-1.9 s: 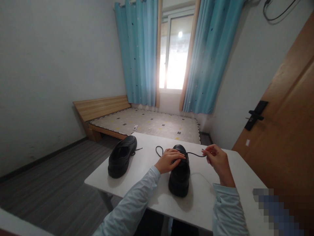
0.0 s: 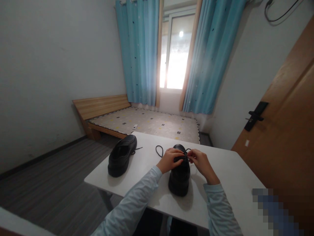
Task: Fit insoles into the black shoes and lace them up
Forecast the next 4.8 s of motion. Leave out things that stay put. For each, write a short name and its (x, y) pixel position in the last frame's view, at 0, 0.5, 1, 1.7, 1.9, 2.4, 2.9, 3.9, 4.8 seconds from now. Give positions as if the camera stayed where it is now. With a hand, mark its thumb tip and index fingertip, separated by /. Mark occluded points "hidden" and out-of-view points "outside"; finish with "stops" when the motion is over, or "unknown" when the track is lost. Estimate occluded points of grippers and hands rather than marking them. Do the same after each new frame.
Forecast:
black shoelace: (188, 151) (188, 151) (188, 153) (177, 145) (176, 145) (172, 146) (172, 149) (176, 154) (178, 153)
left hand: (183, 161)/(186, 156) (184, 160)/(185, 157) (183, 154)/(183, 153) (170, 139)/(170, 140) (168, 139)/(168, 140) (163, 142)/(163, 143) (167, 147)/(167, 147) (176, 155)/(173, 155) (177, 153)/(176, 153)
right hand: (189, 156)/(187, 157) (187, 156)/(188, 156) (191, 152)/(189, 152) (186, 155)/(189, 153) (186, 156)/(189, 155) (187, 156)/(188, 155) (183, 157)/(181, 156) (180, 158)/(178, 156) (181, 157)/(181, 158)

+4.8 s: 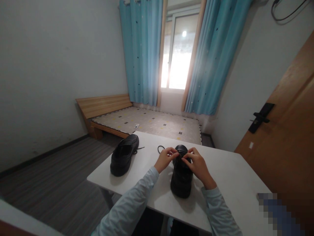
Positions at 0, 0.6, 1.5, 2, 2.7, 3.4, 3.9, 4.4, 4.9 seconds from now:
black shoelace: (180, 154) (185, 155) (170, 154) (171, 154) (171, 157) (171, 155) (192, 149) stops
left hand: (179, 154)/(178, 154) (178, 156)/(179, 154) (161, 155)/(167, 153) (165, 154)/(168, 155) (166, 157)/(167, 158) (176, 139)/(178, 138) (192, 148)/(194, 148) (195, 149)/(197, 149) (185, 150)/(188, 152)
right hand: (183, 158)/(183, 159) (191, 157)/(192, 160) (192, 170)/(196, 173) (194, 157)/(196, 162) (195, 155)/(190, 151) (196, 151)/(193, 148) (195, 151)/(193, 150) (195, 152)/(194, 153) (196, 154)/(196, 156)

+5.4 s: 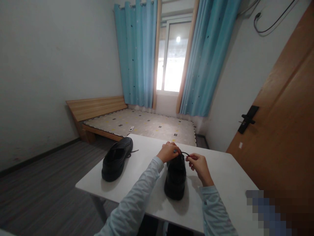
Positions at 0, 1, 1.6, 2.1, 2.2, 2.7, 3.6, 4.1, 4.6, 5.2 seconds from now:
black shoelace: (184, 153) (183, 153) (183, 153) (183, 154) (183, 155) (183, 154) (180, 150) (170, 148) (163, 143) (161, 148)
left hand: (178, 153)/(180, 154) (180, 156)/(180, 155) (180, 156)/(180, 155) (180, 156)/(181, 157) (180, 157)/(181, 157) (181, 157)/(180, 157) (168, 146)/(167, 147) (159, 139)/(158, 141) (145, 132)/(144, 134) (147, 132)/(146, 132)
right hand: (187, 158)/(187, 158) (184, 158)/(185, 161) (184, 157)/(185, 160) (184, 158)/(185, 157) (185, 158)/(185, 157) (183, 154)/(185, 157) (189, 151)/(187, 152) (187, 156)/(189, 156) (184, 158)/(184, 159) (182, 154)/(180, 153)

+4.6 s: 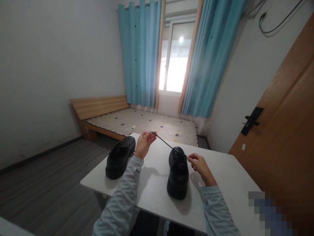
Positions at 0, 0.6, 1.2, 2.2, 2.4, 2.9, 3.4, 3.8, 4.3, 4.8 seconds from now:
black shoelace: (167, 144) (165, 148) (169, 152) (172, 154) (172, 155) (171, 159) (172, 158) (174, 157) (181, 152) (187, 150)
left hand: (150, 132)/(149, 134) (152, 132)/(151, 132) (169, 147)/(171, 148) (173, 155)/(174, 155) (173, 156)/(174, 155) (174, 157)/(174, 156) (174, 156)/(173, 154) (174, 153)/(173, 153) (176, 153)/(174, 152) (178, 163)/(180, 153)
right hand: (188, 158)/(188, 159) (186, 154)/(184, 154) (182, 156)/(181, 155) (181, 155)/(178, 156) (180, 155)/(178, 156) (179, 155)/(177, 157) (178, 156)/(177, 157) (179, 156)/(178, 157) (187, 150)/(186, 152) (196, 146)/(195, 148)

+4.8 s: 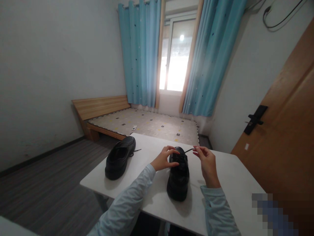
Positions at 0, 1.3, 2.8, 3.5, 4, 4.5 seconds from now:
black shoelace: (187, 151) (191, 157) (186, 158) stops
left hand: (179, 165)/(180, 154) (177, 164)/(179, 153) (183, 164)/(184, 161) (182, 162)/(182, 161) (181, 162)/(181, 161) (179, 157)/(181, 157)
right hand: (197, 147)/(195, 149) (199, 152)/(199, 152) (187, 160)/(187, 159) (184, 163)/(184, 157) (183, 164)/(186, 158) (184, 164)/(187, 158)

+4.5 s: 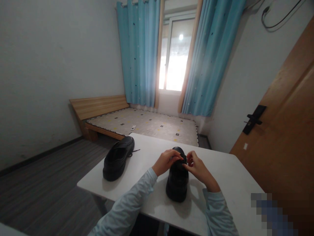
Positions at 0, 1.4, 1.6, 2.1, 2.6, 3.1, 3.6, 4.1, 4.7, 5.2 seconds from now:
black shoelace: (184, 159) (181, 162) (181, 160) (180, 157) stops
left hand: (179, 157)/(181, 158) (179, 165)/(177, 167) (178, 159)/(177, 164) (177, 150)/(175, 150) (180, 153)/(176, 153) (175, 151)/(174, 153) (173, 152)/(171, 153) (173, 153)/(171, 155) (175, 153)/(176, 153) (179, 155)/(176, 154)
right hand: (184, 164)/(187, 159) (183, 165)/(188, 161) (184, 161)/(187, 158) (185, 153)/(184, 154) (181, 154)/(182, 156) (184, 154)/(185, 155) (186, 156)/(187, 157) (186, 158)/(187, 159) (185, 154)/(184, 158) (182, 155)/(184, 159)

